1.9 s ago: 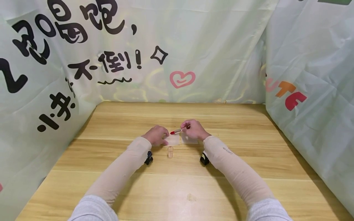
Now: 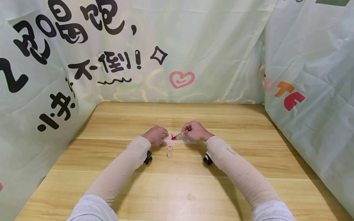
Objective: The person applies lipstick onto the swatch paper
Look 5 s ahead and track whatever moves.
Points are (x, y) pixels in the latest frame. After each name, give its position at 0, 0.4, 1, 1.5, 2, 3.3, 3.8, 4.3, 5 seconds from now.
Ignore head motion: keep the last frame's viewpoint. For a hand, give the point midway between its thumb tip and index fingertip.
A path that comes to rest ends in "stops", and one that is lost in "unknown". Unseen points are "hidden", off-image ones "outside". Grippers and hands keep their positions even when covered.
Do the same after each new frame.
red lipstick in metallic tube: (181, 134) (181, 135) (182, 137) (184, 134) (188, 132) (197, 127) (197, 128) (197, 130) (198, 131)
left hand: (170, 141) (170, 141) (171, 141) (171, 141) (176, 138) (187, 138) stops
right hand: (186, 134) (186, 135) (186, 136) (189, 134) (193, 131) (201, 126) (201, 127) (201, 128) (201, 130)

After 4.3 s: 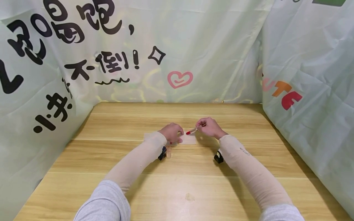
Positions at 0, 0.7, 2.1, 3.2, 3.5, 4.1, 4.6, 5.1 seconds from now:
red lipstick in metallic tube: (196, 130) (196, 131) (197, 134) (188, 130) (183, 135) (175, 136) (174, 136) (177, 137)
left hand: (186, 139) (186, 139) (186, 139) (184, 137) (184, 137) (179, 133) (176, 134) (175, 133)
right hand: (200, 128) (200, 130) (201, 132) (198, 128) (191, 132) (183, 136) (180, 138) (182, 140)

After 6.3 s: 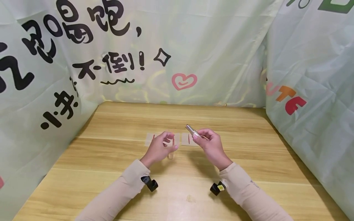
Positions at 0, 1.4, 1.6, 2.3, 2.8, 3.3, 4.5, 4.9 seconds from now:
red lipstick in metallic tube: (194, 133) (196, 133) (195, 133) (189, 140) (185, 143) (183, 144) (182, 147) (188, 142)
clear lipstick cap: (171, 154) (171, 153) (171, 150) (171, 141) (172, 143) (174, 144) (175, 144) (183, 136)
left hand: (179, 142) (175, 152) (176, 149) (177, 142) (180, 144) (181, 146) (182, 147) (175, 138)
right hand: (198, 136) (201, 135) (201, 135) (194, 141) (189, 144) (188, 144) (186, 146) (191, 141)

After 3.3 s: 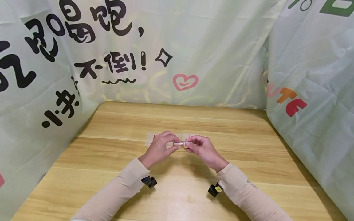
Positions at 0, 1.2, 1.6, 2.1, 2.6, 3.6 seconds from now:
red lipstick in metallic tube: (184, 144) (183, 147) (189, 142) (202, 133) (205, 134) (206, 141)
clear lipstick cap: (175, 144) (176, 145) (183, 137) (204, 127) (206, 130) (207, 136)
left hand: (182, 146) (183, 147) (176, 138) (158, 138) (152, 143) (153, 144)
right hand: (188, 144) (186, 147) (192, 141) (204, 132) (206, 138) (208, 144)

